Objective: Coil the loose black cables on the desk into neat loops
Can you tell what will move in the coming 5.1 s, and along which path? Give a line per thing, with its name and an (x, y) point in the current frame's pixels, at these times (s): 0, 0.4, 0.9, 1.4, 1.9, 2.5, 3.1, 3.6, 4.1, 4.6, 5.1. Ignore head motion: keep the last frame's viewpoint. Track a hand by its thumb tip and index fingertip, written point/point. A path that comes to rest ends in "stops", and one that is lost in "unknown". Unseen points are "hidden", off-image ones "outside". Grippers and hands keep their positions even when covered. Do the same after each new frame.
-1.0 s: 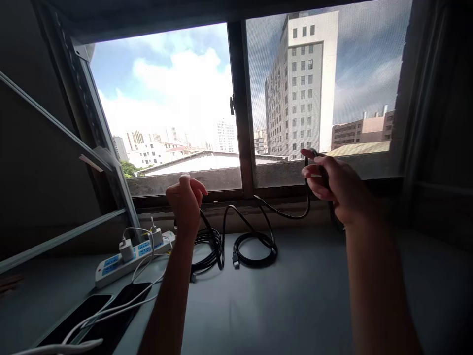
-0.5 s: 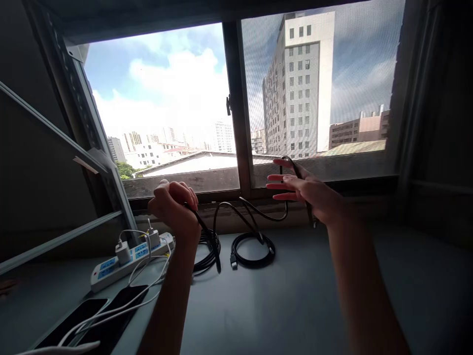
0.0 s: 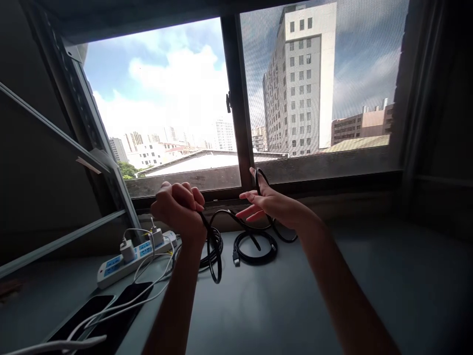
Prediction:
black HDMI cable: (234, 219) (226, 235) (214, 246) (207, 253) (219, 219) (220, 219) (251, 198) (242, 191) (240, 191) (237, 201) (258, 194)
left hand: (169, 175)/(182, 212) (151, 190)/(169, 219) (109, 198)/(138, 218) (87, 203)/(122, 220) (44, 213)/(103, 227) (47, 201)/(108, 219) (230, 205)/(235, 190) (229, 199)/(221, 189) (226, 189)/(219, 180) (238, 181)/(230, 172) (259, 224)/(246, 166)
right hand: (243, 194)/(254, 171) (232, 204)/(241, 188) (219, 208)/(223, 202) (205, 219)/(201, 212) (238, 195)/(227, 187) (252, 172)/(240, 165) (298, 142)/(285, 140) (276, 155)/(264, 167) (282, 148)/(273, 165) (248, 193)/(239, 188) (252, 175)/(253, 165)

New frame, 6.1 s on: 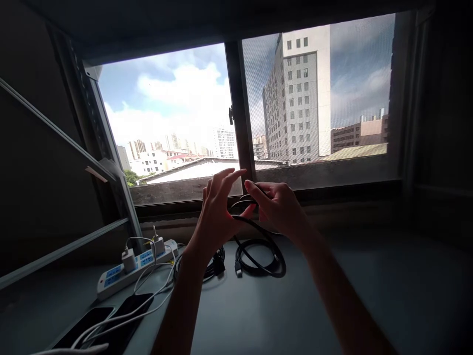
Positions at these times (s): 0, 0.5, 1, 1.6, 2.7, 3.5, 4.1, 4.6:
black HDMI cable: (256, 225) (248, 227) (248, 202) (236, 190) (232, 187) (239, 209) (237, 191) (237, 193)
left hand: (248, 206)/(248, 174) (234, 212)/(241, 199) (236, 190)/(231, 196) (216, 185)/(211, 218) (214, 188)/(210, 212) (233, 194)/(209, 210) (222, 185)/(202, 210) (219, 186)/(202, 209)
right hand: (243, 186)/(247, 204) (232, 223)/(227, 204) (257, 189)/(244, 182) (257, 185)/(248, 181) (253, 180)/(251, 185) (253, 187)/(256, 189) (256, 183)/(255, 195) (249, 185)/(255, 197)

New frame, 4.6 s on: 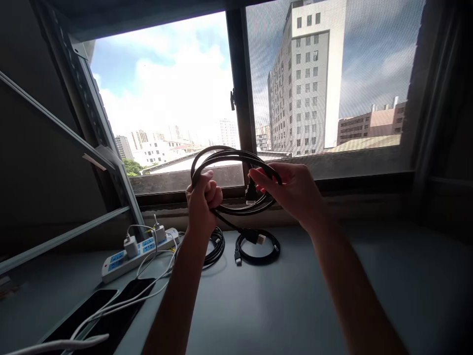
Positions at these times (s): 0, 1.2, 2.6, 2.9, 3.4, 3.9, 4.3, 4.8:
black HDMI cable: (236, 181) (252, 206) (248, 207) (245, 201) (254, 224) (259, 242) (259, 247) (261, 249)
left hand: (216, 174)/(199, 198) (241, 187)/(220, 200) (234, 174)/(226, 196) (223, 172)/(216, 192) (250, 219)/(246, 218) (244, 234)/(247, 224) (245, 236)/(245, 231) (245, 238)/(245, 228)
right hand: (249, 173)/(254, 186) (253, 171)/(248, 173) (252, 168)/(255, 192) (251, 173)/(244, 157) (263, 213)/(259, 206) (264, 224)/(266, 223) (260, 229)/(263, 227) (260, 230)/(263, 230)

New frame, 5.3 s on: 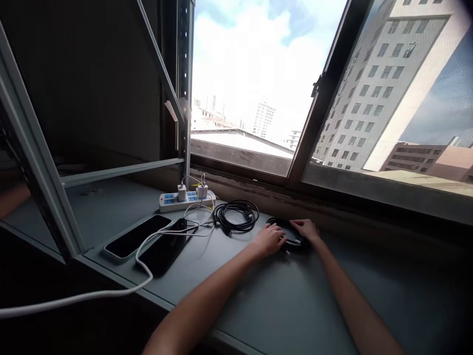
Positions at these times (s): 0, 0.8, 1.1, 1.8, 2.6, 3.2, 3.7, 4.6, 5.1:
left hand: (288, 240)/(286, 237) (291, 252)/(291, 241) (295, 250)/(295, 234) (291, 250)/(280, 230) (294, 252)/(290, 236) (291, 252)/(294, 238) (279, 235)/(276, 221) (253, 226)/(248, 218) (251, 225)/(250, 219)
right hand: (290, 222)/(293, 224) (320, 239)/(316, 229) (323, 244)/(318, 226) (319, 249)/(307, 231) (314, 250)/(309, 230) (313, 250)/(311, 236) (314, 250)/(309, 239) stops

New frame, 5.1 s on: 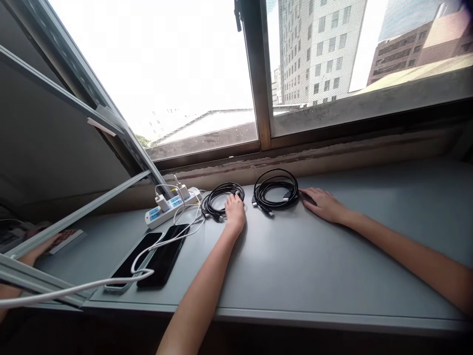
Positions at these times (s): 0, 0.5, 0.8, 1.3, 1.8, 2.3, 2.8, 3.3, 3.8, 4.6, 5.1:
black HDMI cable: (222, 200) (221, 199) (219, 195) (198, 183) (246, 135) (218, 171) (210, 173) (304, 97) (306, 120) (306, 121) (289, 118)
left hand: (239, 203)/(238, 198) (233, 205)/(239, 197) (231, 197)/(230, 191) (204, 179)/(199, 172) (231, 116)/(220, 103) (250, 103)/(253, 89) (223, 103)/(224, 91) (188, 108)/(190, 108) (236, 64)/(238, 126) (276, 90)/(287, 141) (263, 79)/(277, 140)
right hand: (303, 200)/(299, 192) (304, 200)/(297, 191) (303, 199)/(297, 191) (302, 199)/(295, 191) (302, 200)/(295, 191) (319, 165)/(309, 165) (254, 120)/(248, 127) outside (312, 108)/(323, 81) (294, 115)/(302, 62) (288, 123)/(270, 106)

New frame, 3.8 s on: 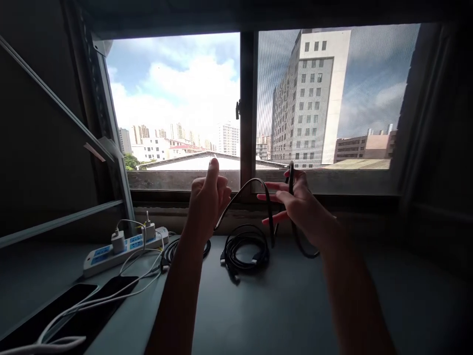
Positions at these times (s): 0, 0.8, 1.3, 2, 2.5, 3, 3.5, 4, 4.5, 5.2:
black HDMI cable: (263, 205) (260, 210) (247, 204) (262, 210) (256, 199) (274, 206) (274, 190) (269, 202) (276, 215) (271, 201)
left hand: (220, 158)/(212, 199) (248, 176)/(251, 216) (238, 170)/(242, 214) (264, 199)/(254, 171) (236, 178)/(230, 201) (249, 184)/(245, 199) (250, 181)/(248, 203) (243, 180)/(238, 201) (266, 214)/(264, 231) (251, 186)/(258, 200)
right hand: (274, 192)/(282, 176) (251, 204)/(263, 167) (248, 207)/(237, 192) (274, 194)/(254, 169) (268, 181)/(267, 183) (274, 184)/(300, 208) (277, 177)/(292, 197) (280, 187)/(284, 177) (268, 192)/(274, 203) (274, 176)/(285, 192)

